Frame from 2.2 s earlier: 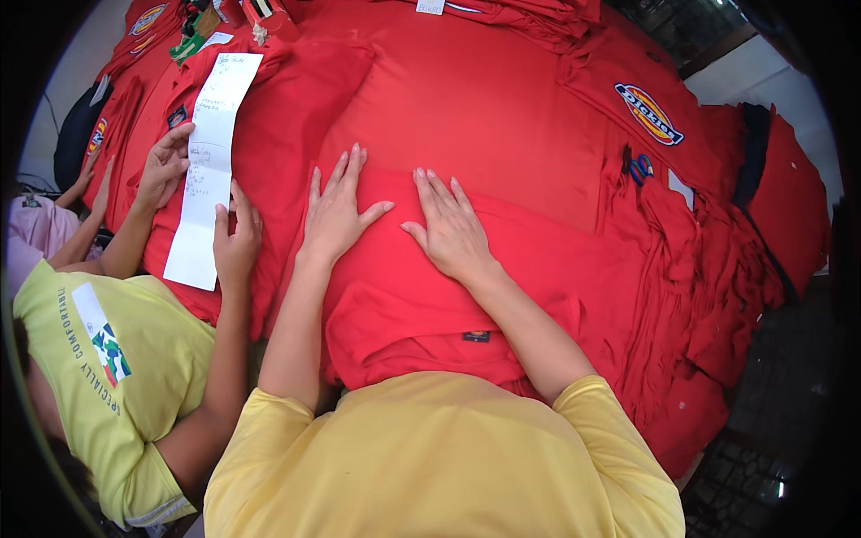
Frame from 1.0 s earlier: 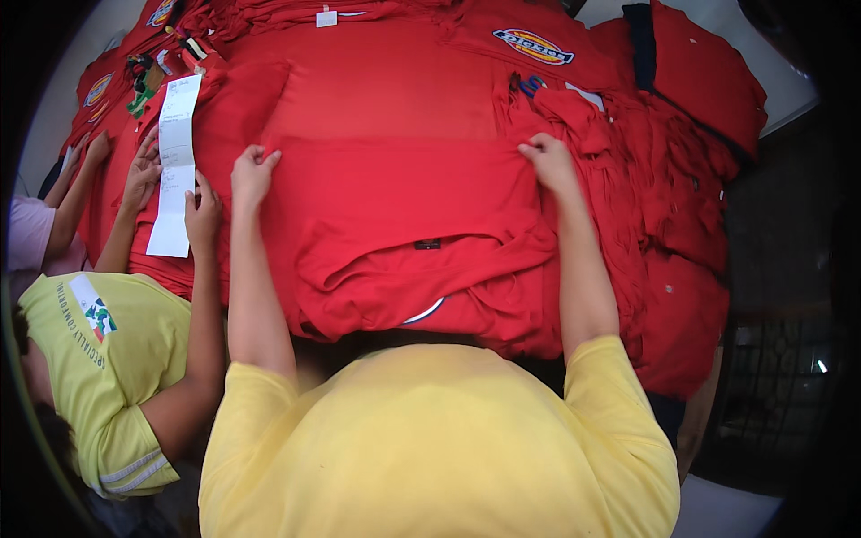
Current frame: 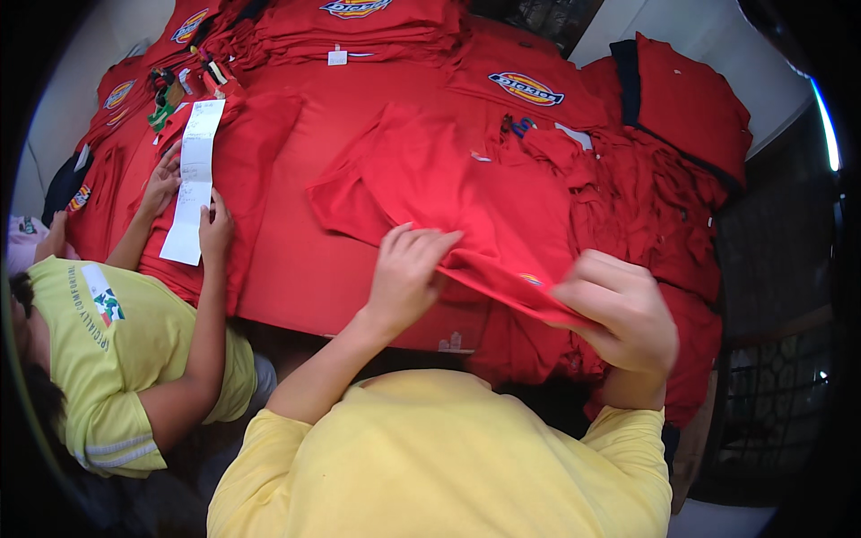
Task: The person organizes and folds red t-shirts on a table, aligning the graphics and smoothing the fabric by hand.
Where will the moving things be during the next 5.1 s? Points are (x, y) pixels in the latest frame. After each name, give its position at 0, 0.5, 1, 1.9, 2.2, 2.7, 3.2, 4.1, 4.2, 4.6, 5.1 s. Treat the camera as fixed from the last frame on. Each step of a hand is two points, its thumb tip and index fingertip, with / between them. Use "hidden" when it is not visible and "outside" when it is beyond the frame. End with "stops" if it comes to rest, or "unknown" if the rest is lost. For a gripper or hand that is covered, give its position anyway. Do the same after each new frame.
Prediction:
red Dickies tank top: (451, 215) (479, 342) (386, 93) (400, 195) (405, 200) (400, 193) (411, 245) (405, 236) stops
left hand: (438, 277)/(451, 235) (307, 290)/(320, 278) (155, 165)/(172, 128) (267, 305)/(260, 281) (269, 305)/(263, 280) (268, 292)/(267, 275) (281, 392)/(279, 376) (377, 231)/(373, 208) (398, 261)/(392, 232) (397, 264)/(396, 240) (432, 254)/(434, 224)
right hand: (567, 319)/(558, 306) (736, 285)/(726, 295) (647, 176)/(643, 154) (573, 267)/(561, 259) (550, 279)/(560, 270) (545, 267)/(560, 272) (576, 361)/(585, 357) (435, 235)/(436, 219) (425, 252)/(427, 231) (432, 248)/(430, 227) (465, 204)/(467, 195)

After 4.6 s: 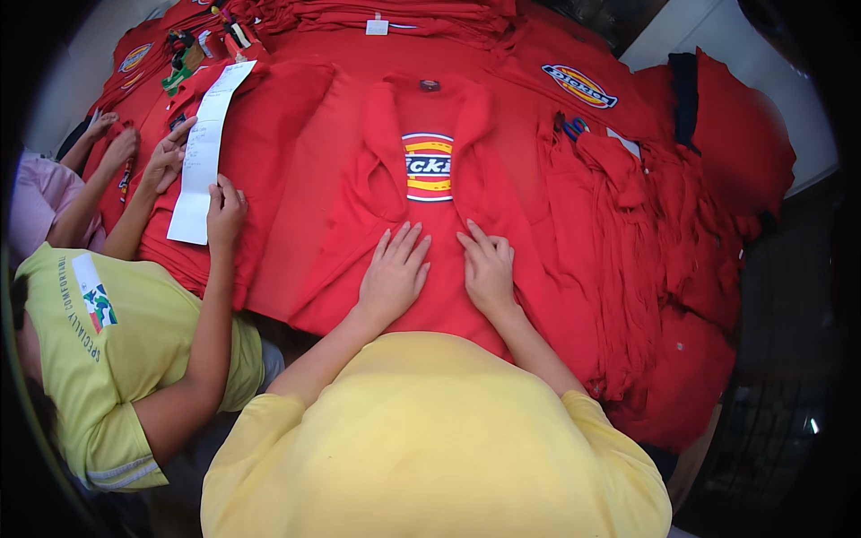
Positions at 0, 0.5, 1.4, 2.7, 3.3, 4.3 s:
red Dickies tank top: (430, 226) (427, 224) (423, 225) (443, 262) (442, 252) (440, 245)
left hand: (424, 266)/(426, 239) (464, 257)/(469, 224) (338, 256)/(330, 250) (286, 326)/(280, 310) (369, 137)/(364, 139) (367, 133)/(354, 129)
right hand: (465, 252)/(466, 228) (504, 205)/(507, 194) (505, 246)/(511, 242) (587, 367)/(587, 364) (515, 158)/(531, 153) (509, 145)/(523, 145)

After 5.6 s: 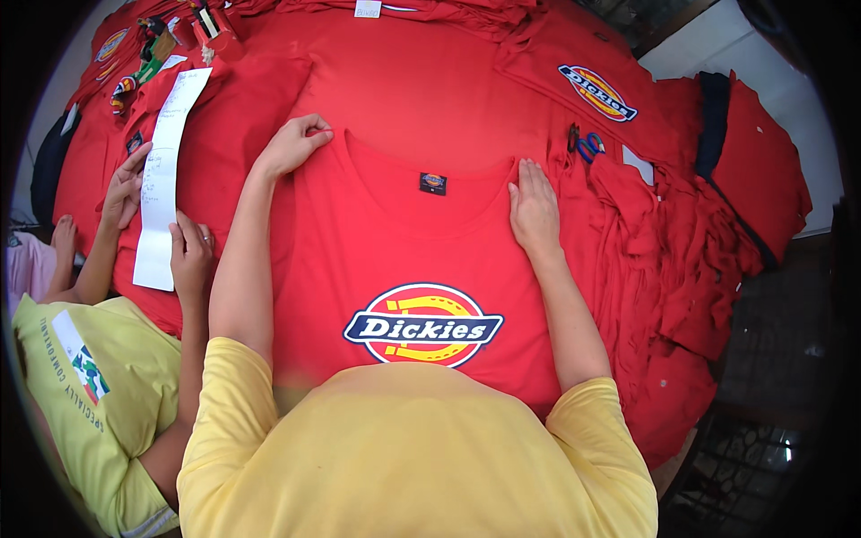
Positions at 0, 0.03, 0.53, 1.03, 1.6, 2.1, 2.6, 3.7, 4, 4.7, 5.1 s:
red Dickies tank top: (424, 276) (425, 276) (426, 278) (425, 294) (421, 274) (435, 286) (427, 296) (433, 342) (426, 313) (428, 282) (423, 286)
left hand: (330, 130)/(323, 135) (331, 130)/(325, 136) (323, 126)/(312, 122) (292, 290)/(278, 276) (301, 145)/(288, 148) (372, 284)/(369, 279) (302, 134)/(330, 134) (443, 416)/(464, 320) (438, 364)/(449, 331) (337, 180)/(335, 168) (387, 246)/(378, 208)
right hand: (511, 184)/(524, 161) (510, 185)/(524, 161) (511, 187)/(530, 158) (550, 320)/(559, 309) (540, 177)/(558, 179) (551, 174)/(523, 166) (556, 181)/(536, 171) (452, 415)/(420, 320) (438, 374)/(416, 316) (554, 199)/(559, 174) (489, 247)/(506, 214)

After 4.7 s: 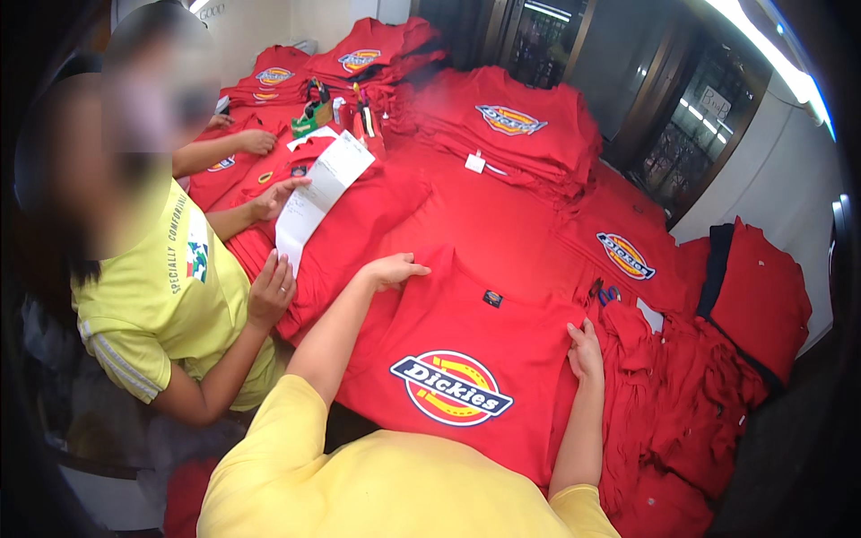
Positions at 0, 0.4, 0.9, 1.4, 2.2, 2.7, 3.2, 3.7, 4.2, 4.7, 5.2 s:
left hand: (428, 271)/(426, 266) (443, 329)/(446, 302) (455, 355)/(459, 329) (454, 343)/(457, 320) (451, 351)/(461, 332) (408, 263)/(403, 251) (440, 293)/(439, 282) (454, 348)/(469, 336) (433, 330)/(442, 316) (432, 260)/(430, 250) (475, 303)/(484, 291)
right hand: (569, 326)/(577, 312) (514, 353)/(532, 331) (466, 348)/(473, 327) (463, 343)/(469, 323) (465, 358)/(469, 335) (446, 354)/(460, 330) (436, 356)/(455, 328) (503, 353)/(502, 343) (519, 352)/(518, 343) (546, 306)/(553, 296) (502, 318)/(499, 299)

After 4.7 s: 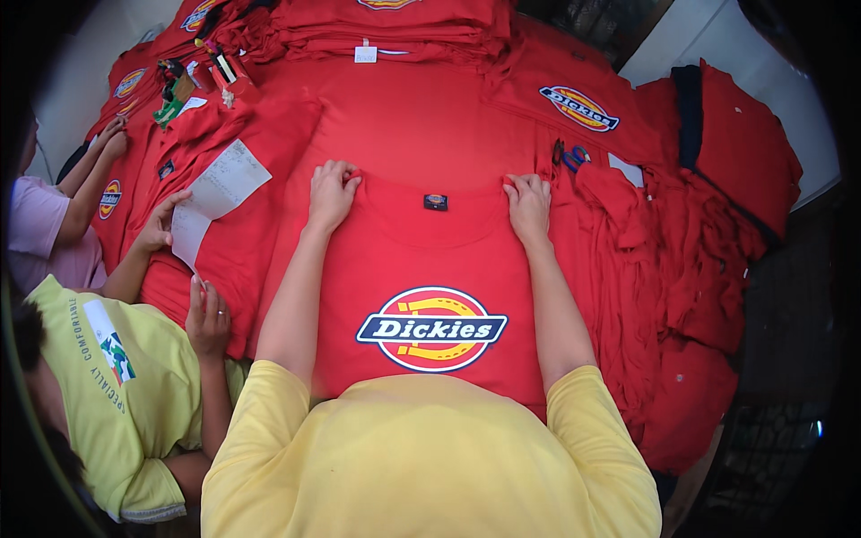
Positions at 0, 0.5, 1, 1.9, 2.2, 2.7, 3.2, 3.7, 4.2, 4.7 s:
left hand: (356, 180)/(349, 169) (424, 215)/(430, 197) (425, 222)/(432, 203) (291, 367)/(285, 369) (289, 364)/(291, 365) (290, 336)/(279, 327) (355, 372)/(358, 359) (357, 371)/(360, 360) (355, 363)/(351, 348) (350, 345)/(338, 340)
right hand: (509, 187)/(514, 173) (463, 220)/(451, 199) (460, 220)/(447, 200) (566, 383)/(577, 378) (564, 379)/(573, 372) (557, 344)/(566, 339) (501, 383)/(506, 361) (508, 384)/(511, 363) (508, 386)/(509, 365) (537, 387)/(550, 372)

